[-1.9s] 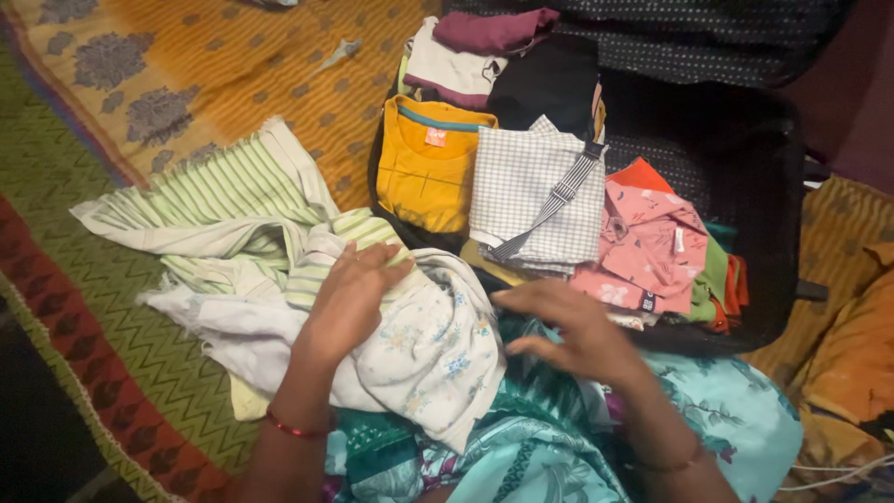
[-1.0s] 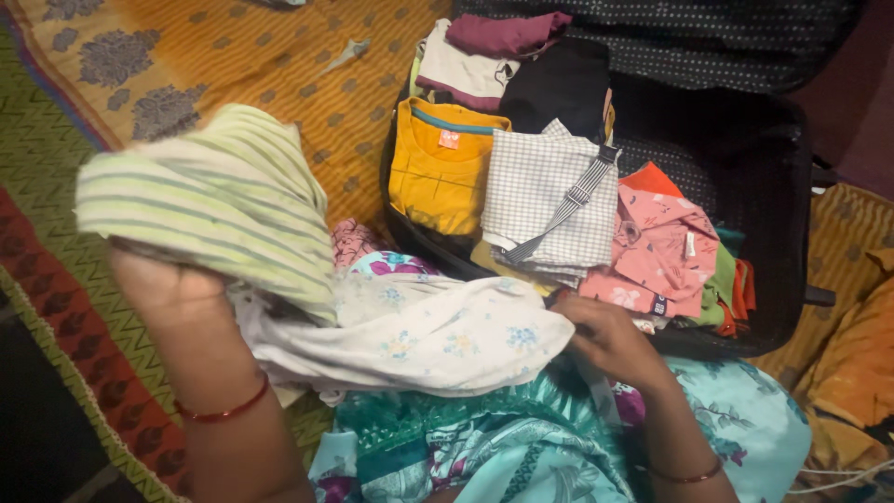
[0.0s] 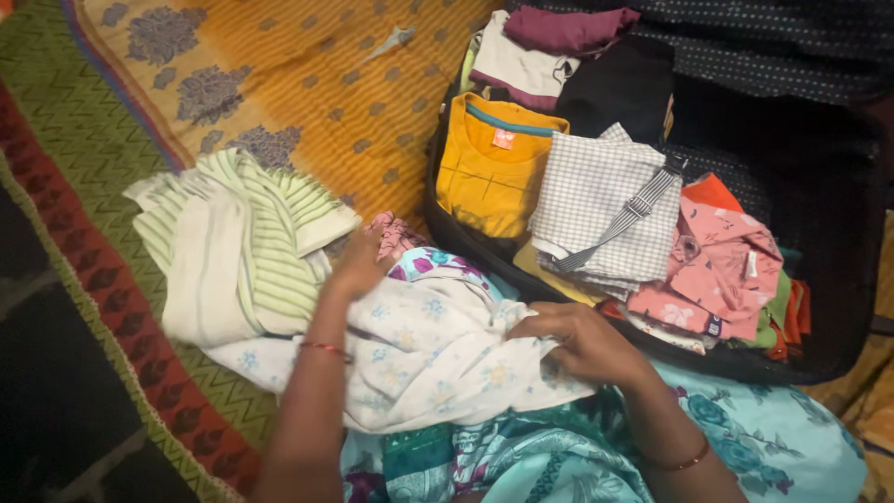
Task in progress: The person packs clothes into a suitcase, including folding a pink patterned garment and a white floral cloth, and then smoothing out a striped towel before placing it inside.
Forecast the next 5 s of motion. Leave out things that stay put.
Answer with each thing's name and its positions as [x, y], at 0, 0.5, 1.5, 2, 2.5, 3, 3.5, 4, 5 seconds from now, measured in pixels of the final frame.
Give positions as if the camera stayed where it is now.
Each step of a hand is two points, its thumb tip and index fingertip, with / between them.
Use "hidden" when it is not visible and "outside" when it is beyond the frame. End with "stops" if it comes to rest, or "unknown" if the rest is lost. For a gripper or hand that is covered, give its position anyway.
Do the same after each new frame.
pink garment with black geometric lines: [391, 235] [364, 191] [576, 326] [529, 310] [562, 336] [565, 336] [557, 340] [641, 316] [735, 350]
white cloth with blue flowers: [419, 356] [428, 349] [497, 382] stops
left hand: [400, 254]/[384, 216] [351, 208]/[348, 189] [562, 311]/[567, 256] [617, 387]/[637, 328] [546, 310]/[558, 281] [550, 312]/[569, 284] [571, 321]/[569, 304] [594, 386]/[608, 322] [593, 405]/[613, 303]
right hand: [557, 358]/[511, 336] [559, 378]/[513, 319] [602, 375]/[663, 276] [620, 339]/[623, 286] [605, 396]/[632, 355] [626, 387]/[619, 370] [602, 366]/[602, 354] [744, 325]/[756, 315] outside

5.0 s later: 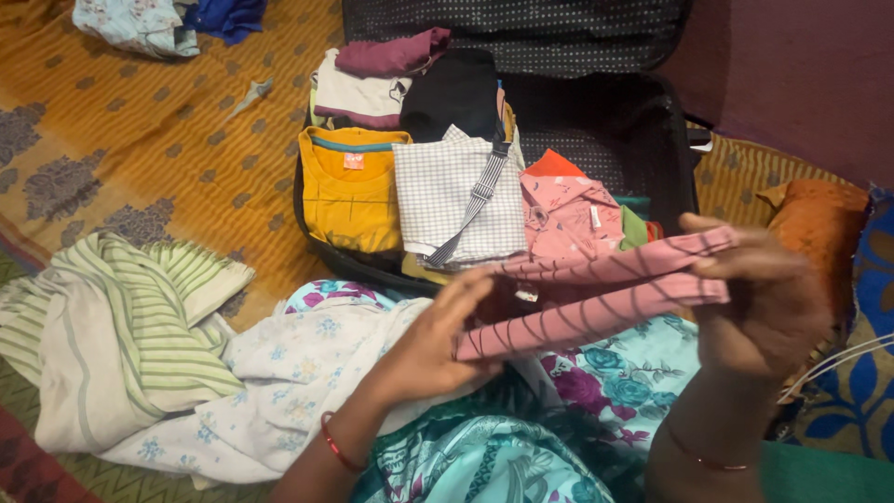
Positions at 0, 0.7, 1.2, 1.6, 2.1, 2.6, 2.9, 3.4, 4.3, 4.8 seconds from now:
pink garment with black geometric lines: [594, 296] [608, 320] [579, 272] [530, 270] [495, 239] [513, 234] [534, 255] [504, 257] [484, 266] [522, 293]
left hand: [500, 381]/[494, 285] [467, 353]/[499, 317] [419, 249]/[429, 240] [394, 220]/[388, 212] [370, 203]/[393, 191] [439, 263]/[433, 197] [449, 280]/[440, 200] [440, 259]/[443, 220] [459, 269]/[443, 212] [493, 290]/[492, 212]
right hand: [690, 285]/[722, 260] [761, 278]/[770, 268] [751, 239]/[769, 237] [735, 244]/[767, 260] [595, 240]/[608, 194] [602, 254]/[616, 203] [628, 262]/[636, 210] [578, 278]/[571, 208] [543, 275]/[545, 239] [579, 315]/[533, 276]

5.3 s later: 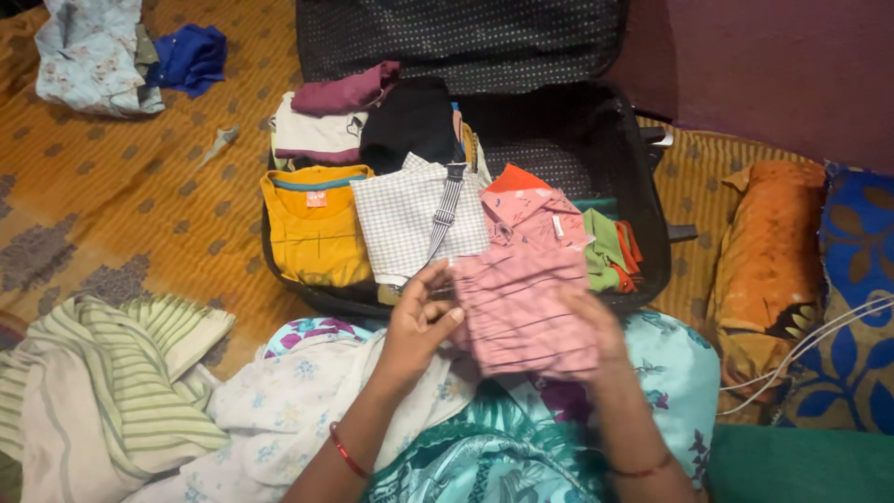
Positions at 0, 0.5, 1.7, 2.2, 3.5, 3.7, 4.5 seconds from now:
pink garment with black geometric lines: [524, 310] [539, 252] [509, 159] [512, 154] [521, 230] stops
white cloth with blue flowers: [293, 419] [293, 419] [293, 419] [293, 419] [328, 410] [340, 409] [474, 325]
left hand: [461, 313]/[446, 259] [463, 287]/[465, 252] [470, 238]/[439, 180] [467, 237]/[437, 180] [392, 363]/[375, 349] [391, 361]/[382, 347] [376, 348]/[390, 302]
right hand: [571, 293]/[552, 286] [547, 258]/[563, 217] [495, 239]/[497, 202] [492, 253]/[484, 225] [473, 397]/[446, 342] [475, 396]/[433, 337] [670, 285]/[664, 233]

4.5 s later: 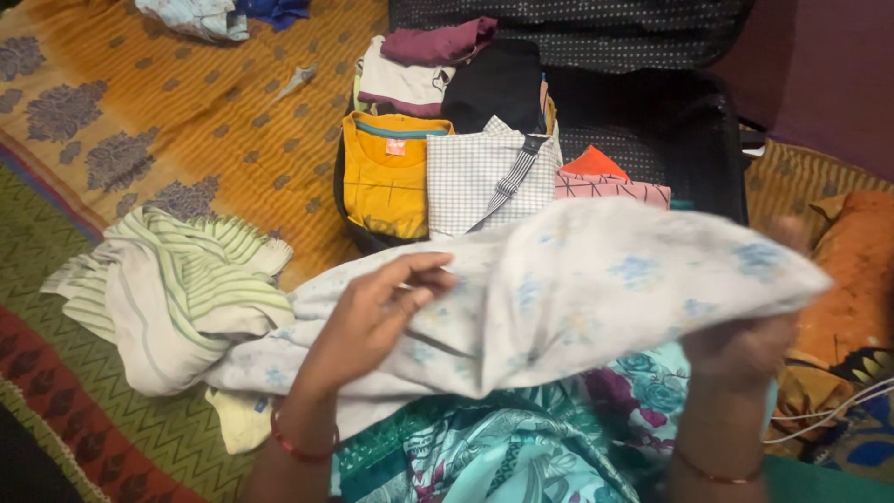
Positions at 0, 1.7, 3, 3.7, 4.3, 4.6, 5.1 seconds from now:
white cloth with blue flowers: [524, 300] [438, 283] [417, 279] [417, 280] [419, 284] [436, 286] [487, 284]
left hand: [432, 303]/[451, 261] [411, 272]/[403, 226] [503, 270]/[480, 211] [515, 314]/[535, 305] [504, 298]/[516, 285] [366, 233]/[382, 223] [251, 219]/[262, 208]
right hand: [748, 290]/[751, 236] [653, 293]/[679, 219] [571, 302]/[578, 281] [599, 316]/[581, 292] [539, 374]/[540, 355] [533, 403]/[530, 386] [756, 275]/[744, 249]

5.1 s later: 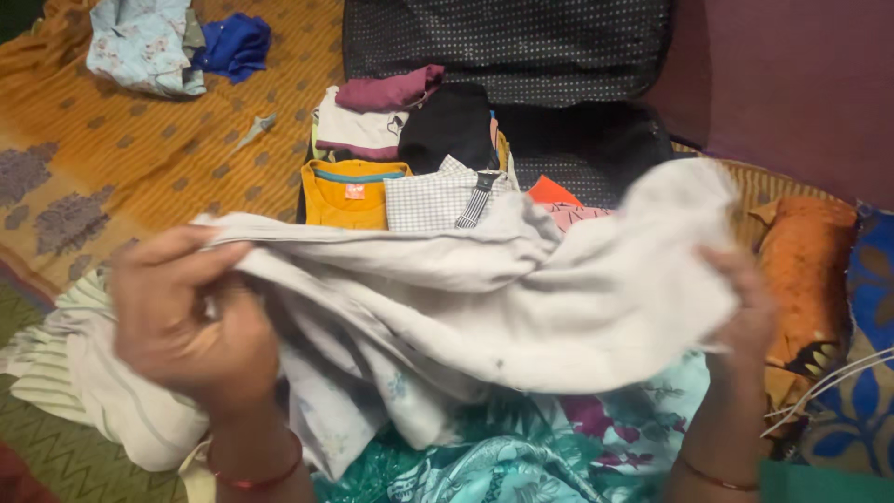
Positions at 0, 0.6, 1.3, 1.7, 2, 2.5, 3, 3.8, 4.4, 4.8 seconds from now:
white cloth with blue flowers: [461, 307] [430, 315] [402, 325] [439, 321] [430, 330] [429, 335] [413, 281] [393, 298] [391, 293] [375, 305]
left hand: [219, 262]/[230, 251] [288, 272]/[294, 266] [481, 337]/[486, 327] [409, 280]/[419, 268] [371, 262]/[369, 244] [368, 277]/[372, 261] [288, 188]/[277, 178] [376, 351]/[399, 338] [414, 359]/[415, 351] [496, 351]/[491, 344]
right hand: [708, 280]/[696, 257] [512, 274]/[505, 254] [494, 295]/[482, 258] [549, 259]/[548, 235] [535, 370]/[520, 337] [495, 320]/[491, 293] [603, 245]/[604, 233] [507, 283]/[501, 272] [522, 302]/[507, 291] [522, 395]/[514, 342]

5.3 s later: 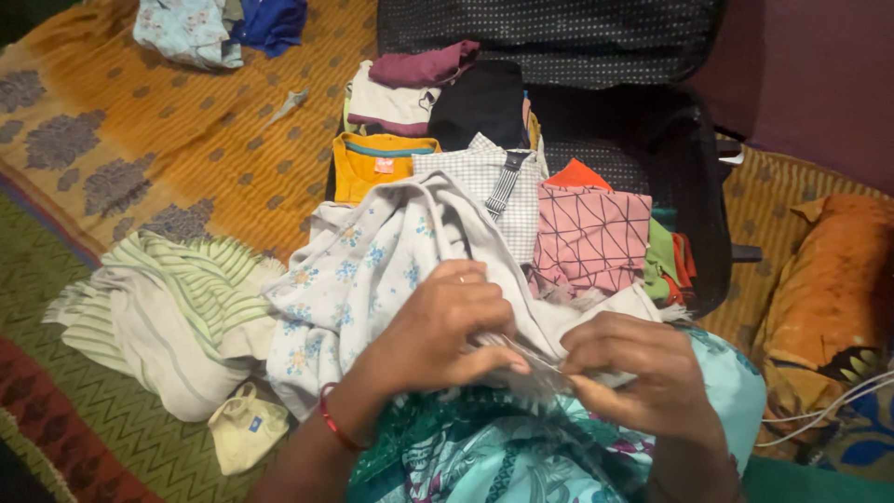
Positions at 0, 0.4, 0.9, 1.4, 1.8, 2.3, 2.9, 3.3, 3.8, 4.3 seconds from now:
white cloth with blue flowers: [405, 286] [416, 301] [423, 299] [431, 292] [507, 315] [509, 317] [452, 329] [498, 316] [538, 288] [548, 309]
left hand: [522, 368]/[499, 337] [506, 303]/[510, 278] [526, 300]/[532, 287] [510, 336]/[499, 316] [437, 336]/[441, 307] [418, 302]/[413, 283] [506, 321]/[496, 304] [503, 343]/[516, 302] [481, 331]/[442, 260] [442, 322]/[448, 298]
right hand: [573, 382]/[574, 366] [575, 402]/[579, 390] [583, 397]/[588, 385] [672, 324]/[679, 302] [849, 249]/[854, 238] [829, 241]/[850, 240] [540, 348]/[524, 284] [670, 280]/[672, 263] [788, 264]/[798, 249] [778, 265]/[788, 259]

